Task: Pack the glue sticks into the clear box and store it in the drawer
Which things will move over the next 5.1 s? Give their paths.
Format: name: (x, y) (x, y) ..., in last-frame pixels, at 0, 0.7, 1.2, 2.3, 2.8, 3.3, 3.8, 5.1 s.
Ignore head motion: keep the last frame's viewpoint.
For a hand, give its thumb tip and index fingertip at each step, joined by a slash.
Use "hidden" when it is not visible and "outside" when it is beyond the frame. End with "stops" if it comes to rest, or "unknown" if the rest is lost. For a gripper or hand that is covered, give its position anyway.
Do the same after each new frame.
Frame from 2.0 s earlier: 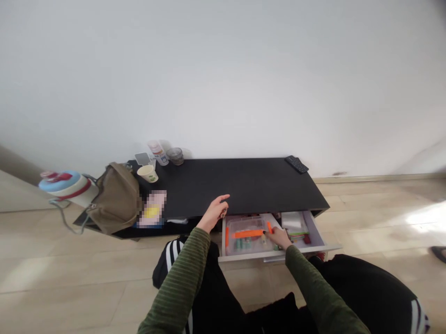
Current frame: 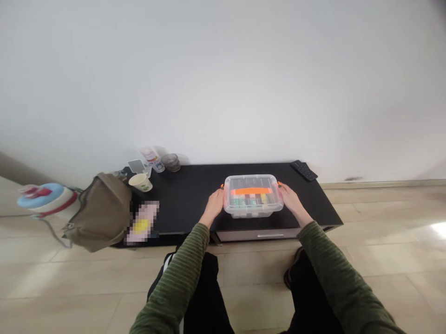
clear box with orange latches: (252, 199) (246, 198) (230, 192) (223, 187) stops
clear lid with orange handle: (252, 191) (263, 175) (284, 183) (291, 181) stops
yellow glue stick: hidden (259, 198) (243, 190) (236, 187) (236, 187) (236, 187) (236, 187) hidden
green and white glue stick: hidden (253, 199) (238, 192) hidden (248, 178) (262, 189) (274, 198) (276, 194)
green and white glue stick: hidden (237, 200) (228, 196) hidden (244, 186) (254, 207) hidden hidden
green and white glue stick: hidden (231, 200) (217, 200) hidden hidden (214, 200) stops
left hand: (222, 190)/(224, 199) (216, 192)/(217, 201) (201, 195)/(206, 202) (226, 207)/(226, 210) (229, 203)/(228, 192) (248, 205)/(246, 204) (259, 212)/(251, 209) (243, 221)/(246, 209)
right hand: (280, 187)/(276, 188) (288, 174)/(296, 164) (298, 191)/(294, 190) (227, 206)/(226, 202) (241, 193)/(242, 177) (257, 207)/(253, 200) (273, 206)/(278, 198) unknown

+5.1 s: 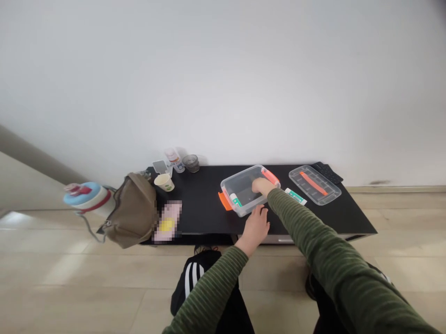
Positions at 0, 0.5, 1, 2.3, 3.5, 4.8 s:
yellow glue stick: hidden (237, 194) (267, 199) hidden (311, 191) (300, 190)
green and white glue stick: (236, 201) (237, 201) (267, 207) (290, 199) stops
left hand: (268, 223)/(270, 212) (265, 216)/(268, 206) (260, 195)/(267, 202) (282, 209)/(277, 201) (281, 218)/(275, 244) (278, 209)/(282, 205)

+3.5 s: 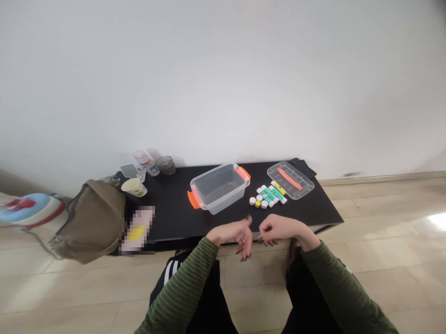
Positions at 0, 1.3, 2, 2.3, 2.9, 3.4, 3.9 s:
yellow glue stick: (279, 188) (276, 186) (262, 198) (262, 201) (262, 205) (262, 209) (283, 188)
yellow glue cap: (258, 203) (257, 203) (247, 194) (246, 197) (249, 202) (255, 204) (279, 186)
left hand: (250, 218)/(245, 244) (255, 208)/(258, 203) (245, 195)/(247, 192) (245, 198)/(245, 193) (249, 202)/(248, 198) (257, 205)/(256, 199) (248, 206)/(254, 195)
right hand: (261, 238)/(268, 243) (280, 190)/(279, 193) (265, 204)/(261, 198) (265, 206)/(259, 200) (264, 210)/(257, 204) (263, 216)/(262, 216) (284, 194)/(287, 192)

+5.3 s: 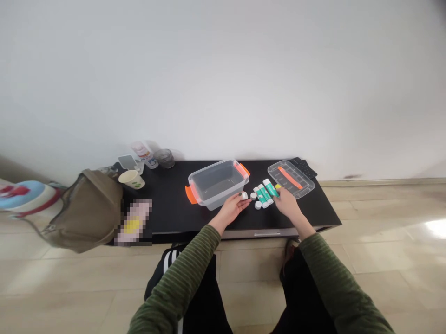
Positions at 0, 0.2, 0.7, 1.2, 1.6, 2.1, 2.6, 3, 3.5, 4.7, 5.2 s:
green and white glue stick: (271, 189) (260, 199) (258, 201) (257, 205) (262, 200) (277, 194) (276, 191) (273, 194) stops
green and white glue stick: (266, 194) (266, 194) (266, 194) (266, 194) (266, 194) (266, 194) (266, 194) (265, 193) (263, 191) (260, 200) (260, 202)
white glue cap: (244, 195) (243, 194) (244, 197) (246, 200) (255, 192) (274, 188) (274, 187) (270, 190) stops
white glue cap: (258, 205) (258, 205) (258, 205) (258, 205) (258, 205) (258, 206) (256, 209) (249, 205) (245, 200) (248, 196) (251, 197)
left hand: (243, 195)/(245, 194) (242, 193)/(245, 194) (242, 194)/(245, 192) (246, 198)/(248, 192) (255, 201)/(252, 191) (259, 213)/(264, 207) (254, 213)/(258, 209) (248, 208)/(252, 202) (245, 199)/(245, 198) (247, 194)/(247, 192) (249, 195)/(251, 192)
right hand: (275, 197)/(274, 194) (265, 206)/(262, 200) (264, 205)/(258, 198) (263, 209)/(257, 201) (265, 207)/(264, 204) (278, 201)/(281, 199) (279, 197)/(279, 193) (267, 195)/(269, 196) (266, 195)/(269, 193) (262, 205)/(258, 199) (263, 209)/(259, 203)

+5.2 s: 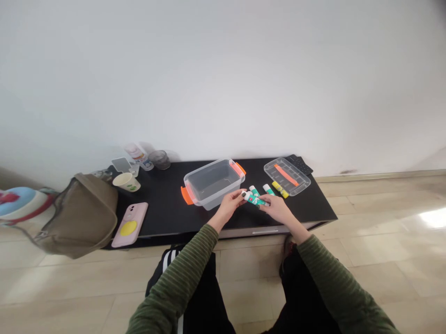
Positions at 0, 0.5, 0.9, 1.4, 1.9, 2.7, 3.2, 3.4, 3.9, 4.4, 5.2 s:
clear box with orange latches: (214, 184) (214, 184) (214, 184) (214, 184) (214, 184) (214, 184) (214, 184) (214, 184) (214, 184) (226, 186) (237, 197)
green and white glue stick: (256, 200) (260, 200) (275, 189) (273, 189) (274, 194) stops
green and white glue stick: (254, 192) (254, 192) (254, 192) (254, 192) (253, 194) (253, 201) (254, 200) (252, 201) (251, 198) (242, 189) (221, 217)
white glue cap: (247, 196) (251, 192) (270, 184) (270, 185) (269, 186) (269, 186) (269, 186) (269, 186) (269, 186) (269, 186) hidden
white glue cap: hidden hidden (250, 196) (251, 197) (245, 201) (244, 195) (244, 194) (244, 194) (243, 187) (239, 178) (226, 197)
left hand: (246, 194)/(247, 191) (252, 193)/(252, 187) (250, 201)/(254, 196) (252, 202)/(254, 198) (244, 203)/(246, 199) (242, 194)/(242, 193) (244, 193)/(244, 192) (244, 194)/(245, 191) (215, 187)/(213, 176) (206, 194)/(197, 183) (217, 210)/(205, 192)
right hand: (260, 207)/(256, 201) (262, 203)/(260, 203) (278, 193)/(280, 190) (277, 194)/(277, 193) (256, 200)/(259, 199) (261, 207)/(258, 200) (259, 206)/(255, 200) (257, 207)/(254, 206) (257, 196)/(253, 205) (250, 194)/(249, 190) (227, 217)/(230, 213)

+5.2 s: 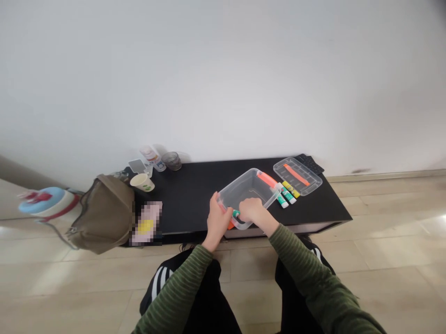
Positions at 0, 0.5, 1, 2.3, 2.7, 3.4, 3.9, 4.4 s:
green and white glue stick: (282, 199) (282, 199) (282, 199) (282, 199) (282, 199) (287, 192) (285, 195) (264, 174)
green and white glue stick: (288, 195) (288, 195) (283, 189) (240, 201) stops
white glue cap: (277, 188) (277, 188) (277, 188) (277, 188) (279, 187) (281, 185) (273, 176) (261, 163)
white glue cap: hidden hidden (280, 186) (236, 197) (236, 200) (237, 197) stops
white glue cap: (238, 196) (231, 207) hidden hidden (229, 202) stops
left hand: (230, 209)/(218, 192) (229, 207)/(218, 192) (226, 201)/(216, 187) (227, 201)/(218, 185) (228, 202)/(219, 184) stops
right hand: (239, 217)/(241, 212) (242, 201)/(239, 201) (286, 191)/(284, 190) (241, 202)/(247, 201) (244, 207)/(248, 205) (287, 187)/(288, 185) (285, 200)/(287, 192) (267, 185)/(267, 180)

